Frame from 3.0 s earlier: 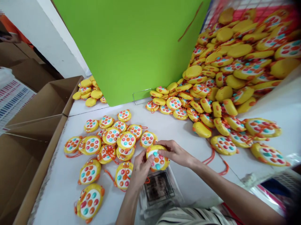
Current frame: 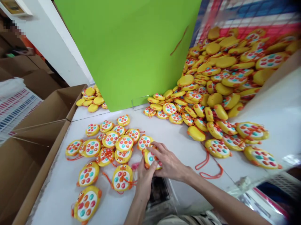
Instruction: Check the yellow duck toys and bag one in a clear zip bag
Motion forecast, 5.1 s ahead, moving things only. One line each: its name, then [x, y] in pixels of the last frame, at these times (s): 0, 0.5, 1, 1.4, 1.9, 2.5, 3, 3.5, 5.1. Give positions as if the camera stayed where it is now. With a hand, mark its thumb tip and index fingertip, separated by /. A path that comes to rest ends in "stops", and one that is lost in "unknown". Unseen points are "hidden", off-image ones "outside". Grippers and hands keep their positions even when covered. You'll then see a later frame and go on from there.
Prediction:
yellow duck toy: [152, 158] [167, 140] [156, 155] [155, 157] [155, 155] [177, 124] [165, 155] [156, 167] [150, 164]
left hand: [157, 159]/[151, 151] [154, 157]/[154, 156] [158, 159]/[148, 148] [154, 158]/[147, 150] [153, 156]/[148, 147] [155, 160]/[159, 162] [155, 155]/[157, 152] [152, 157]/[153, 155] unknown
right hand: [154, 170]/[147, 147] [162, 151]/[163, 131] [163, 158]/[158, 145] [160, 157]/[155, 150] [162, 159]/[156, 142] [166, 134]/[171, 116] [167, 147]/[160, 148] [158, 160]/[155, 156] [158, 159]/[152, 153]

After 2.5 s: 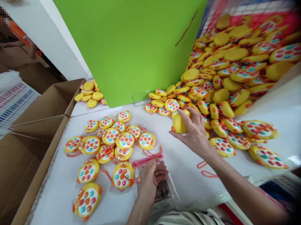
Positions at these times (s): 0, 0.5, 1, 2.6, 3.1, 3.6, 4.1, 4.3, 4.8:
yellow duck toy: [181, 121] [167, 153] [158, 166] [151, 163] [151, 160] [126, 141] stops
yellow duck toy: [172, 105] [172, 105] [172, 105] [172, 105] [172, 105] [172, 105] [154, 99] [149, 126] [143, 155]
yellow duck toy: [179, 115] [179, 115] [179, 115] [179, 115] [179, 115] [166, 112] [162, 111] [165, 126] [165, 126]
left hand: [156, 159]/[160, 160] [156, 154]/[159, 150] [154, 155]/[154, 152] unknown
right hand: [169, 131]/[174, 112] [169, 145]/[161, 146] [160, 158]/[157, 154] [160, 158]/[153, 151] [159, 157]/[153, 154] [163, 115]/[162, 109] [157, 102]/[156, 102] [154, 120]/[151, 121] [149, 151]/[143, 144]

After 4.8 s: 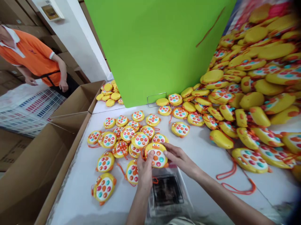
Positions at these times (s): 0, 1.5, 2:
yellow duck toy: [157, 155] [157, 148] [143, 144]
left hand: [151, 150]/[146, 145] [154, 149]/[149, 142] [160, 149]/[160, 148]
right hand: [163, 152]/[156, 144] [169, 148]/[165, 141] [175, 138]/[174, 124]

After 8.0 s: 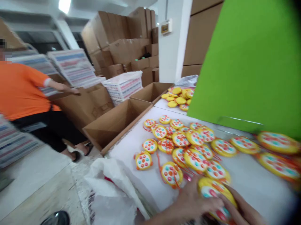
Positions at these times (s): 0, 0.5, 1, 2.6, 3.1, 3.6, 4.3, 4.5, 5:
yellow duck toy: [216, 199] [205, 191] [197, 179] [195, 158] stops
yellow duck toy: [245, 145] [245, 145] [245, 145] [238, 166] [232, 183] [225, 189] [224, 192] [216, 189] [183, 144]
left hand: [219, 203]/[208, 178] [212, 193]/[202, 172] [199, 171]/[190, 159] [214, 175]/[211, 174] [244, 195]/[223, 170] [220, 182]/[211, 170] unknown
right hand: [220, 194]/[213, 178] [231, 190]/[212, 178] [226, 186]/[214, 175] [230, 174]/[232, 152] [228, 202]/[225, 164] [246, 203]/[234, 184] [231, 197]/[226, 182] [230, 199]/[225, 182] [254, 181]/[256, 171]

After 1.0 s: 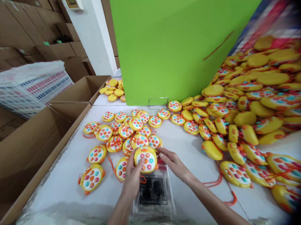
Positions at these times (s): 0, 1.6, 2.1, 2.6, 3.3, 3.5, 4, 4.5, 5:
yellow duck toy: [145, 159] [141, 142] stops
yellow duck toy: [164, 114] [165, 132] [161, 150] [159, 157] [159, 159] [156, 160] [127, 137] [115, 136] [115, 136]
yellow duck toy: [177, 119] [177, 119] [177, 119] [177, 119] [177, 119] [177, 119] [177, 119] [173, 121] [172, 127]
left hand: [142, 155]/[136, 146] [151, 151]/[151, 151] [167, 154]/[157, 142] [156, 154]/[151, 146] unknown
right hand: [160, 153]/[154, 148] [163, 139]/[161, 124] [163, 164]/[156, 138] [169, 159]/[164, 148] [163, 160]/[160, 149] [163, 162]/[160, 149] [173, 137]/[172, 130] [173, 128]/[168, 121] [173, 134]/[170, 126]

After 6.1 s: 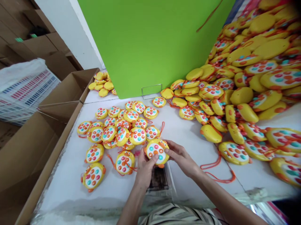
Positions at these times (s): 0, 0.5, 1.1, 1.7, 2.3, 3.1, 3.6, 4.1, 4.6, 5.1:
yellow duck toy: [157, 152] [161, 155] [117, 124] [110, 115] stops
yellow duck toy: [287, 171] [287, 171] [287, 171] [293, 166] [183, 159] [171, 174] [127, 133] [129, 140] stops
yellow duck toy: [284, 139] [284, 139] [284, 139] [284, 139] [284, 139] [284, 139] [284, 139] [286, 136] [286, 137] [297, 140]
left hand: [157, 153]/[151, 144] [159, 155]/[153, 147] [121, 133]/[126, 132] [151, 145]/[149, 140] [182, 164]/[174, 149] [177, 182]/[165, 158] [123, 138]/[128, 134] [136, 147]/[135, 143] [177, 165]/[171, 158] [179, 167]/[174, 162]
right hand: [165, 148]/[160, 142] [162, 150]/[161, 148] [183, 151]/[179, 147] [276, 170]/[296, 162] [177, 171]/[184, 145] [173, 167]/[172, 164] [235, 161]/[228, 155] [281, 136]/outside [299, 142]/[294, 138] [296, 136]/outside

